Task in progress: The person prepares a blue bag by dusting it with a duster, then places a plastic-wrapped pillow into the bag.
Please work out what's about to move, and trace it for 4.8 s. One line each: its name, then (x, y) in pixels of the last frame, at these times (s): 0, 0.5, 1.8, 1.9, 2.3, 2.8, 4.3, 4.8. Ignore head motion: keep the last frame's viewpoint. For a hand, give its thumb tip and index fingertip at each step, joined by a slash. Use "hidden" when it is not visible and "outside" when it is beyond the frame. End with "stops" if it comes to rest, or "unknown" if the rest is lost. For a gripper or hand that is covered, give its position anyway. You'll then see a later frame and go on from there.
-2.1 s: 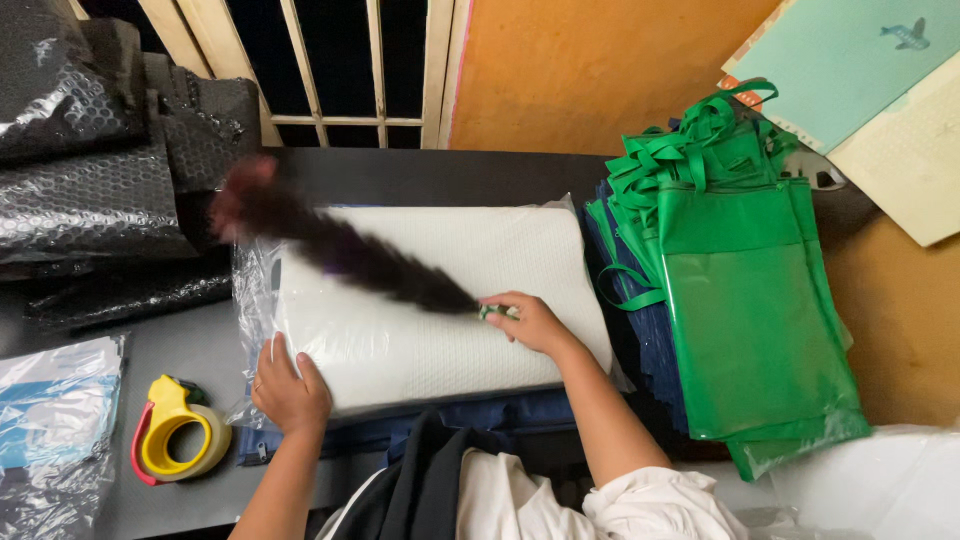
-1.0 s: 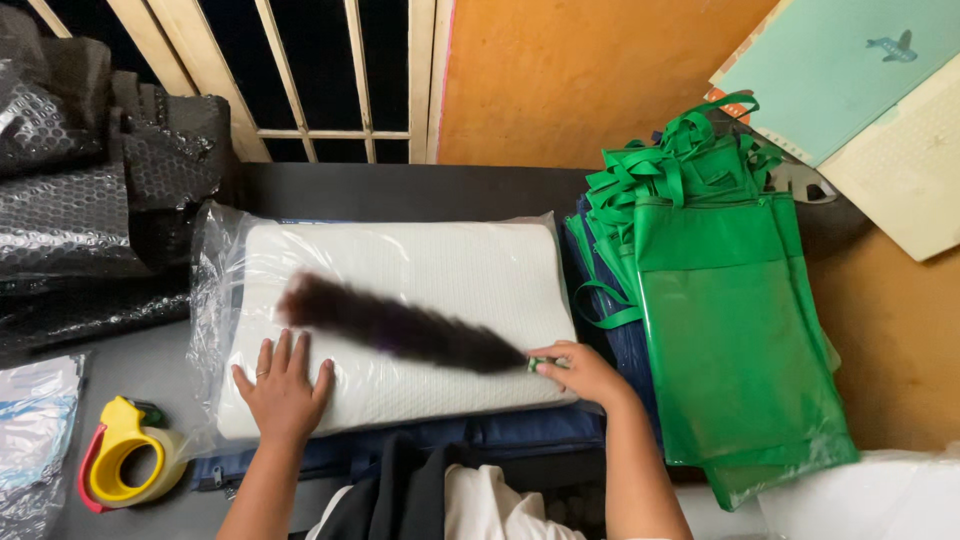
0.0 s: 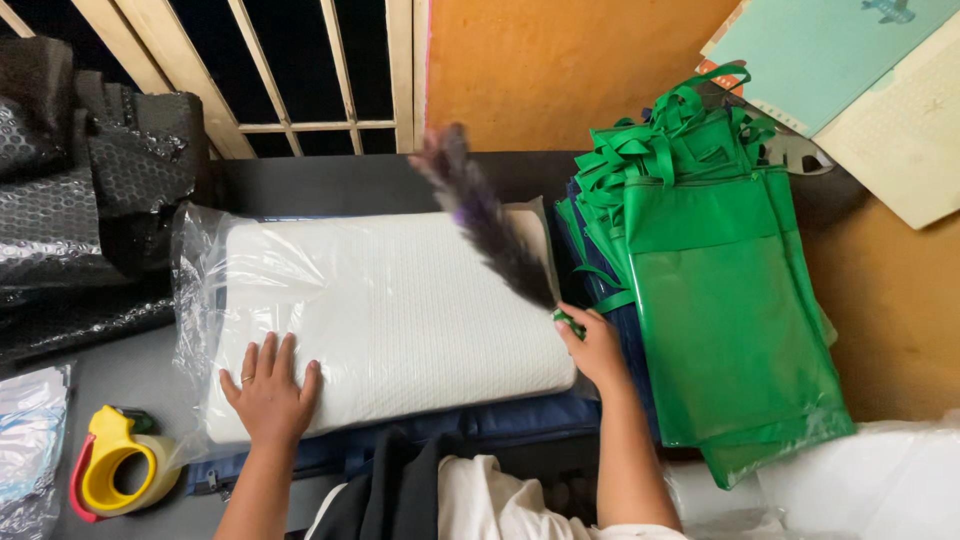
dark feather duster: (492, 233) (582, 263) (631, 246) (688, 227) (727, 269) (722, 281) (721, 269) (321, 399)
left hand: (312, 366)/(289, 338) (310, 365)/(288, 338) (308, 365)/(286, 339) (306, 371)/(279, 338) (191, 413)/(193, 419) (175, 418)/(223, 417) (297, 386)/(245, 362) (301, 391)/(247, 366)
right hand: (559, 328)/(557, 307) (628, 354)/(627, 337) (669, 352)/(673, 335) (707, 350)/(717, 334) (698, 360)/(720, 346) (593, 357)/(581, 351) (703, 365)/(721, 365) (463, 377)/(455, 356)

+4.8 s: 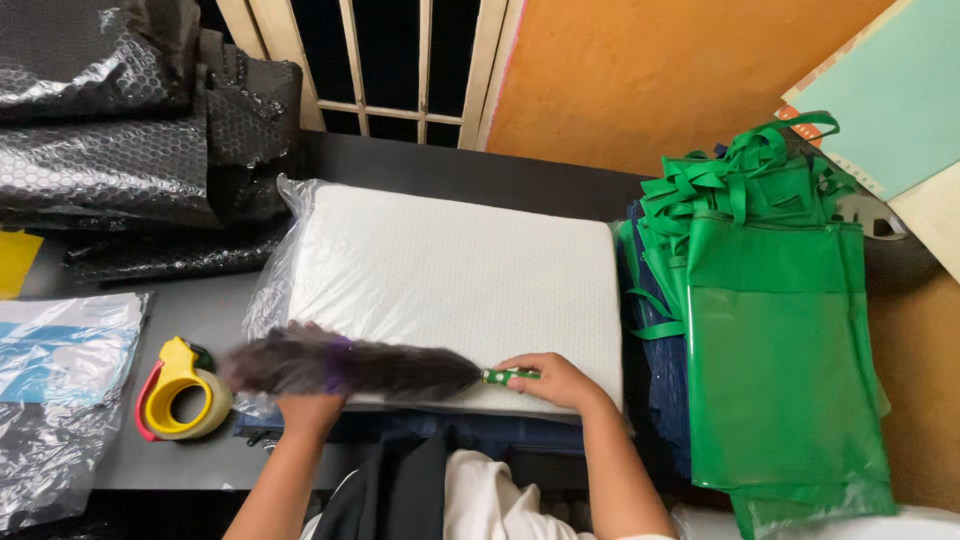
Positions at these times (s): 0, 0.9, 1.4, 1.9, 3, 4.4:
dark feather duster: (375, 369) (467, 230) (442, 231) (475, 320) (471, 345) (628, 279)
left hand: (355, 358)/(311, 325) (357, 357)/(313, 322) (355, 357)/(312, 321) (350, 362)/(310, 321) (377, 354)/(335, 314) (377, 345)/(331, 311)
right hand: (510, 374)/(503, 353) (515, 316)/(513, 303) (518, 318)/(513, 307) (601, 370)/(589, 361) (604, 364)/(595, 352) (703, 384)/(697, 368)

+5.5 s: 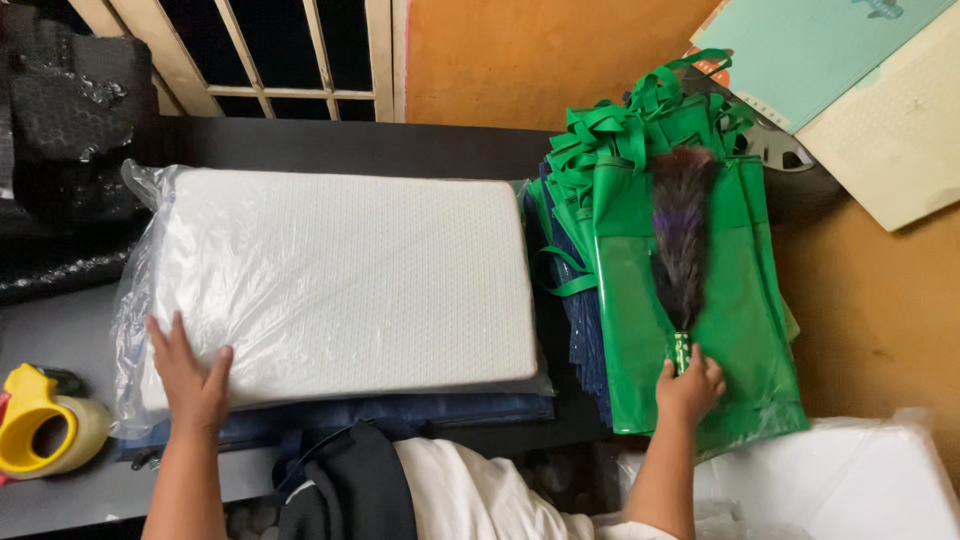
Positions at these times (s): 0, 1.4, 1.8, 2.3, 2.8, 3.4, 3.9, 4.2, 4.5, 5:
plastic-wrapped white pillow: (342, 285) (337, 315) (348, 309) (360, 327) (365, 344) (406, 321) (593, 422) (522, 410) (517, 421) (491, 444)
blue bag with clear window: (345, 413) (345, 413) (345, 413) (345, 413) (247, 245) (274, 208) (343, 198) (341, 181) (330, 195) (322, 195)
left hand: (224, 349)/(173, 316) (175, 325)/(128, 305) (181, 330)/(169, 341) (206, 384)/(227, 394) (226, 523)/(267, 441) (324, 405)/(335, 359) (385, 257)/(388, 259) (363, 186)/(368, 192) (344, 273)/(373, 259) (330, 208)/(344, 231)
right hand: (672, 358)/(695, 344) (524, 328)/(550, 309) (531, 352)/(569, 360) (411, 392)/(428, 385) (439, 398)/(441, 394) (466, 386)/(514, 394) outside/(642, 534) (594, 526)/(588, 514) (587, 530)/(580, 518) outside/(564, 534)

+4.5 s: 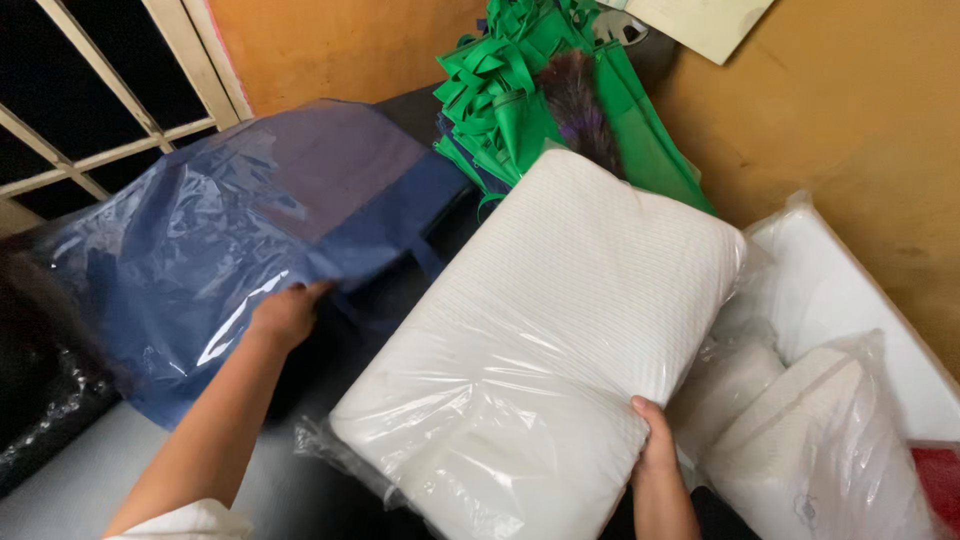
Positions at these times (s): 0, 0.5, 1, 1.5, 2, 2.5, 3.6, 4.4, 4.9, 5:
plastic-wrapped white pillow: (543, 353) (533, 380) (439, 396) (426, 393) (453, 374) (441, 387) (439, 348) (417, 352) (402, 377) (405, 384)
blue bag with clear window: (255, 240) (243, 254) (222, 256) (219, 320) (255, 302) (246, 302) (173, 367) (290, 246) (339, 218) (341, 222)
left hand: (310, 309)/(329, 282) (259, 254)/(286, 269) (208, 193)/(232, 192) (274, 316)/(244, 280) (251, 439)/(240, 427) (273, 445)/(258, 436) (244, 437)/(236, 432) (234, 434)/(217, 425) (192, 440)/(180, 438) (194, 446)/(180, 444)
right hand: (638, 402)/(624, 398) (636, 424)/(621, 416) (543, 419)/(523, 422) (530, 380)/(519, 380) (534, 369)/(540, 353) (422, 474)/(426, 431) (325, 442)/(283, 419) (470, 267)/(472, 247) (534, 261)/(546, 273) (535, 252)/(536, 258)

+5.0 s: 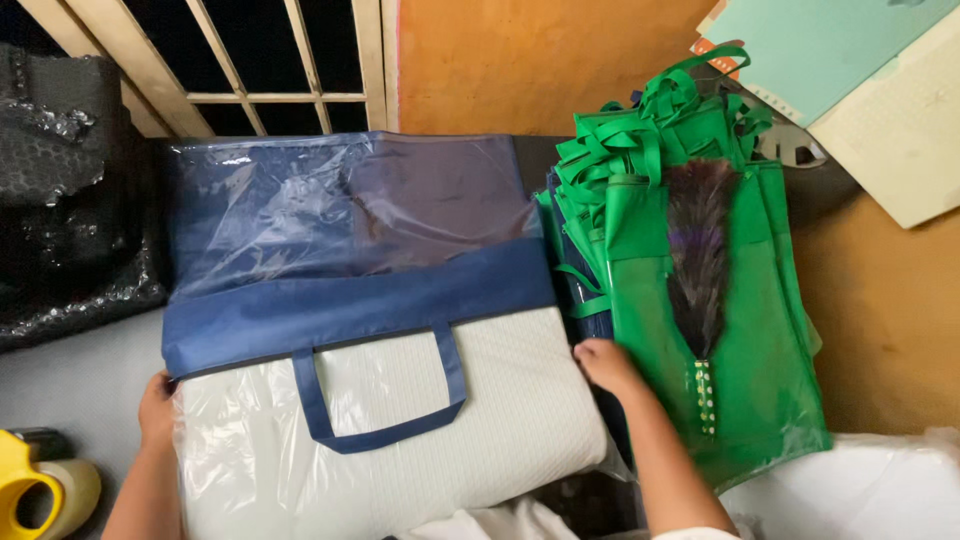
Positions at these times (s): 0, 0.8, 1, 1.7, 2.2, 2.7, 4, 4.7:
plastic-wrapped white pillow: (387, 413) (393, 423) (394, 418) (375, 398) (376, 410) (380, 372) (379, 365) (368, 313)
blue bag with clear window: (360, 252) (366, 254) (373, 260) (371, 301) (374, 345) (377, 312) (360, 306) (361, 293)
left hand: (190, 374)/(182, 365) (206, 393)/(202, 381) (205, 398)/(207, 388) (171, 473)/(175, 459) (165, 532)/(166, 524) outside/(209, 534) (237, 508)/(195, 457) (218, 458)/(183, 434)
right hand: (577, 344)/(576, 351) (570, 312)/(566, 302) (567, 328)/(570, 323) (574, 395)/(583, 402) (589, 443)/(588, 437) (597, 368)/(579, 365) (550, 386)/(569, 349) (524, 368)/(544, 340)

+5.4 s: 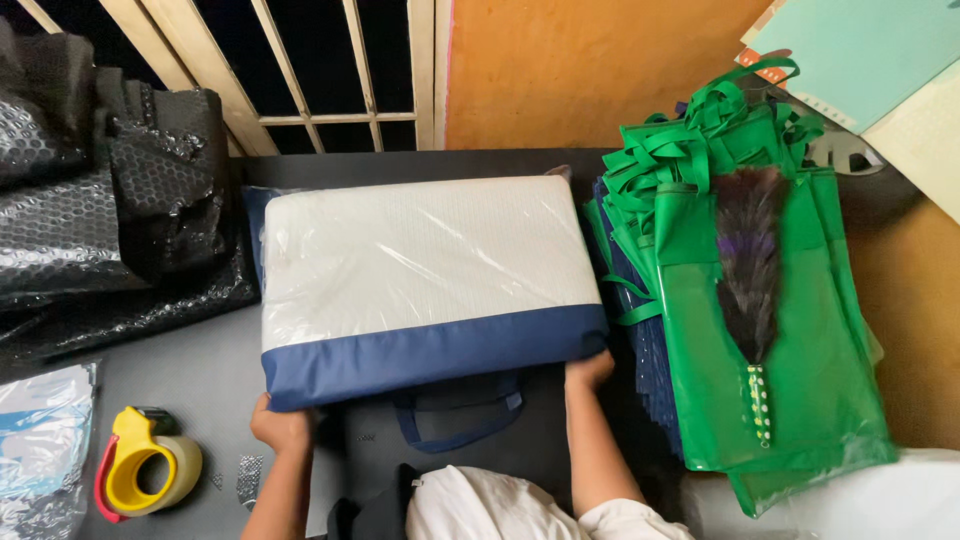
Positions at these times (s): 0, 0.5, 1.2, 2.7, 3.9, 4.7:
left hand: (291, 390)/(287, 404) (248, 442)/(247, 428) (284, 449)/(257, 425) (297, 425)/(311, 398) outside (47, 462)/(48, 453)
right hand: (586, 344)/(590, 346) (620, 361)/(630, 354) (581, 374)/(583, 380) (583, 384)/(574, 375) (417, 344)/(422, 304) (427, 372)/(434, 330)

